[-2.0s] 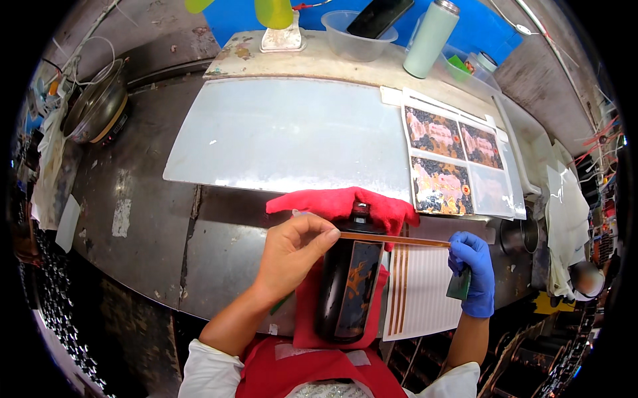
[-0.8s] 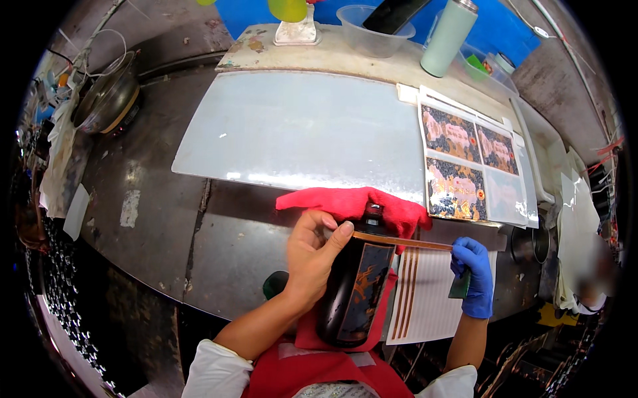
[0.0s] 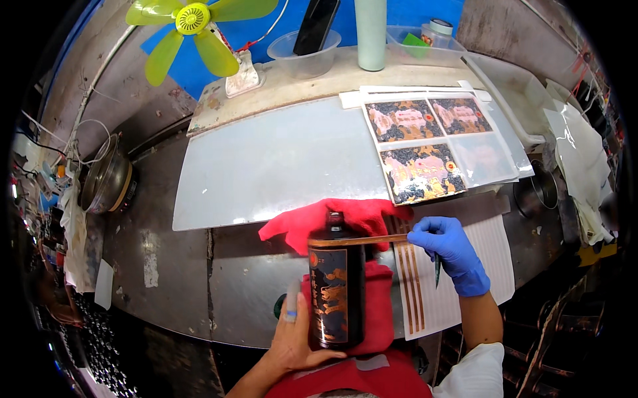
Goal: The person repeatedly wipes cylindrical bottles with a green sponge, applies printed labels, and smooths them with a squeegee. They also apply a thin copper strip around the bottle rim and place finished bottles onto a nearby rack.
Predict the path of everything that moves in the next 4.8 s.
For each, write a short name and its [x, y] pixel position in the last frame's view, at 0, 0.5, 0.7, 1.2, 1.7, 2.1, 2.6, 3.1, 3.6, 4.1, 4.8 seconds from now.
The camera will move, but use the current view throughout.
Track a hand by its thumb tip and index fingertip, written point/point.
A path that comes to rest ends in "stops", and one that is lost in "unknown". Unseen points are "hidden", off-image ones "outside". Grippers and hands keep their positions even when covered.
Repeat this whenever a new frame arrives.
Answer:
thin copper strip: [357, 240] [338, 243] [337, 244] [335, 243] [333, 243] [342, 242] [346, 238] [339, 237] [336, 235] [334, 235] [340, 232]
dark green squeegee: [438, 269] [402, 283] [402, 280] [396, 280] [392, 279] [419, 268] [397, 248] [385, 254] [380, 254] [378, 255] [438, 294]
left hand: [344, 354]/[310, 297] [344, 357]/[314, 309] [361, 359]/[346, 320] [350, 344]/[348, 317] [368, 353]/[361, 309] [317, 250]/[291, 213] [373, 277]/[312, 216] [348, 355]/[306, 280] [348, 347]/[317, 302] [348, 350]/[323, 302] [353, 347]/[316, 299]
right hand: [411, 235]/[415, 239] [372, 246]/[373, 245] [368, 245]/[369, 244] [364, 242]/[366, 240] [363, 242]/[364, 242] [419, 224]/[405, 236] [396, 242]/[405, 212] [385, 243]/[393, 223] [382, 241]/[388, 222] [378, 243]/[385, 224] [451, 280]/[444, 270]

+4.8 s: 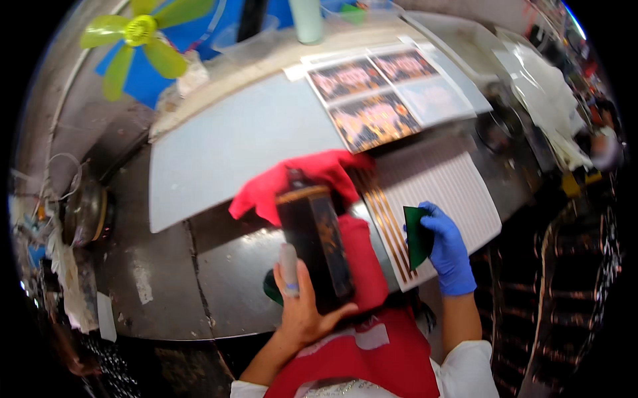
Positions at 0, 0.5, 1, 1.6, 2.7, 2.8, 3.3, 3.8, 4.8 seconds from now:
thin copper strip: [391, 219] [391, 219] [387, 263] [380, 286] [381, 279] [378, 279] [386, 271] [365, 288] [331, 306]
dark green squeegee: [418, 236] [409, 302] [432, 294] [466, 278] [454, 267] [453, 267] [447, 268] [421, 295] [378, 324]
left hand: [348, 309]/[295, 264] [341, 294]/[304, 258] [413, 337]/[419, 310] [316, 318]/[310, 319] [328, 306]/[306, 292] [326, 306]/[303, 290] [351, 295]/[345, 256] [344, 303]/[326, 265] [340, 304]/[296, 260]
right hand: [427, 219]/[418, 212] [418, 272]/[414, 281] [432, 321]/[439, 315] [446, 248]/[448, 251] [437, 239]/[439, 243] [435, 239]/[436, 242] [431, 242]/[434, 243] [396, 269]/[399, 269] [351, 299]/[355, 296]

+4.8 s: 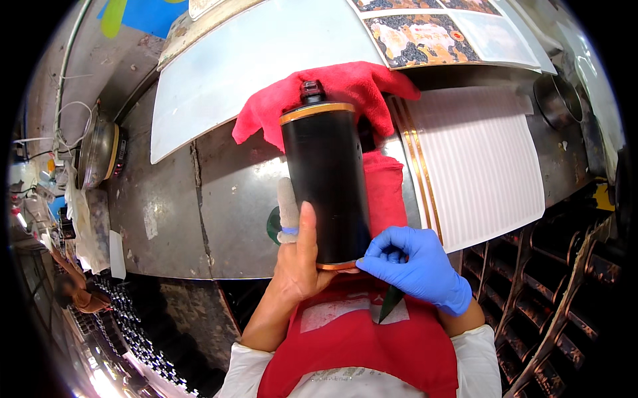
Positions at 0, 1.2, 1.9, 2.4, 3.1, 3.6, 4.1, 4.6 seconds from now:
thin copper strip: [339, 266] [356, 256] [350, 261] [334, 255] [335, 258] [332, 256] [335, 254] hidden
dark green squeegee: [391, 299] [392, 285] [415, 252] [383, 257] [389, 256] [379, 258] [383, 254] [392, 247]
left hand: [353, 262]/[304, 199] [351, 255]/[297, 182] [365, 269]/[313, 185] [327, 248]/[297, 195] [331, 247]/[275, 195] [328, 252]/[283, 197] [334, 255]/[283, 196] [350, 268]/[368, 259]
right hand: [366, 260]/[371, 257] [366, 243]/[370, 243] [414, 249]/[421, 228] [390, 252]/[397, 229] [396, 250]/[403, 229] [389, 249]/[394, 229] [389, 245]/[395, 226] [400, 239]/[401, 221]

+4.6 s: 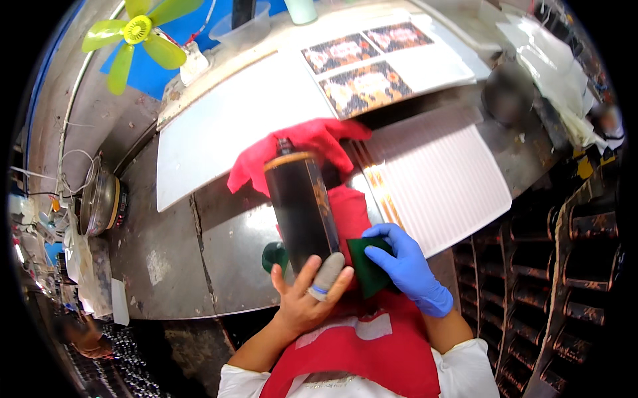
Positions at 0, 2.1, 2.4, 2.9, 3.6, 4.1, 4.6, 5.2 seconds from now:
dark green squeegee: [370, 264] hidden [567, 348] [314, 239] [325, 234] stops
mint green thermos: [300, 10] [300, 10] [300, 10] [300, 10] outside outside hidden hidden
left hand: [334, 283]/[346, 271] [360, 240]/[367, 231] [361, 267]/[373, 260] [282, 269]/[266, 256] [276, 274]/[255, 262] [272, 271]/[254, 260] [270, 271]/[250, 261] [269, 271]/[249, 260]

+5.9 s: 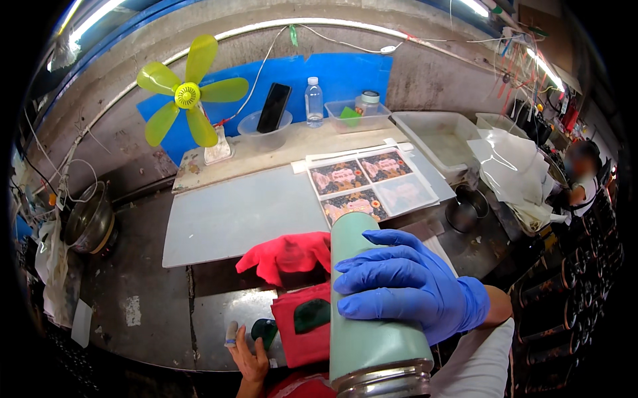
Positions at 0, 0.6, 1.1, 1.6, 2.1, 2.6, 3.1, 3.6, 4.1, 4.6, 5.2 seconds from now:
black cylindrical bottle: hidden hidden hidden hidden hidden hidden outside [301, 310] [303, 297] [301, 293] [298, 291]
dark green squeegee: [312, 314] [312, 314] [312, 314] [312, 314] [305, 317] [336, 279] [356, 321] [346, 320] [385, 249] [401, 256] [358, 326]
mint green thermos: [375, 308] [338, 118] [317, 105] [324, 105] [308, 112] stops
black and gold printed label: [351, 204] [351, 204] [351, 204] [351, 204] [351, 204] [351, 204] [351, 204] [351, 204] [351, 204] [360, 220] [293, 320]
left hand: [258, 341]/[243, 329] [262, 344]/[246, 332] [265, 344]/[246, 333] [266, 346]/[248, 333] [243, 348]/[229, 341] unknown
right hand: [363, 336]/[334, 308] [322, 133]/[330, 103] [303, 100]/[314, 89] [315, 100]/[324, 93] [317, 319]/[293, 306] [333, 277]/[323, 265] [335, 312]/[328, 309] [319, 320]/[318, 290] [384, 213]/[380, 222] [404, 221]/[408, 218] [326, 308]/[313, 287]

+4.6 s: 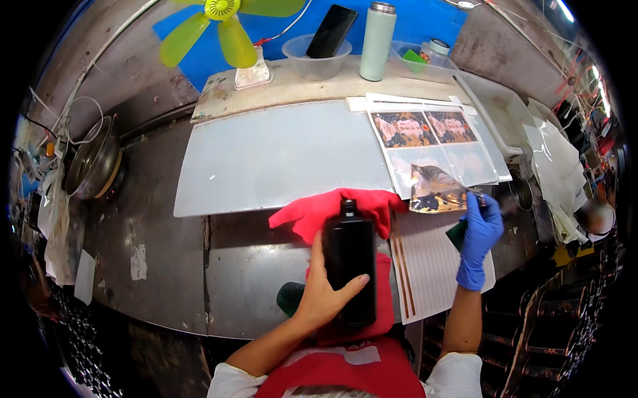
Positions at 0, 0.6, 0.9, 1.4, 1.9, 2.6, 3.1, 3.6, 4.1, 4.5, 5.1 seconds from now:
dark green squeegee: [458, 235] [419, 318] [405, 292] [401, 272] [394, 270] hidden hidden hidden [399, 302] [391, 271] [390, 268]
black and gold printed label: [439, 190] [365, 323] [354, 301] [356, 275] [353, 270] [352, 273] [351, 276] [350, 276] [350, 276] [351, 273] [350, 269]
left hand: [363, 278]/[321, 232] [336, 314]/[345, 284] [327, 267]/[326, 261] [326, 242]/[323, 239] [321, 237]/[319, 236] [330, 306]/[323, 307] [326, 307]/[318, 312] [328, 315]/[325, 316] [323, 286]/[318, 273] [324, 240]/[319, 238] [324, 236]/[319, 236]
right hand: [470, 198]/[474, 195] [389, 297]/[376, 267] [379, 259]/[378, 255] [380, 236]/[380, 237] [374, 234]/[373, 236] [377, 304]/[381, 307] [378, 306]/[381, 309] [376, 304]/[377, 305] [376, 273]/[374, 269] [374, 234]/[375, 235] [373, 232]/[374, 233]

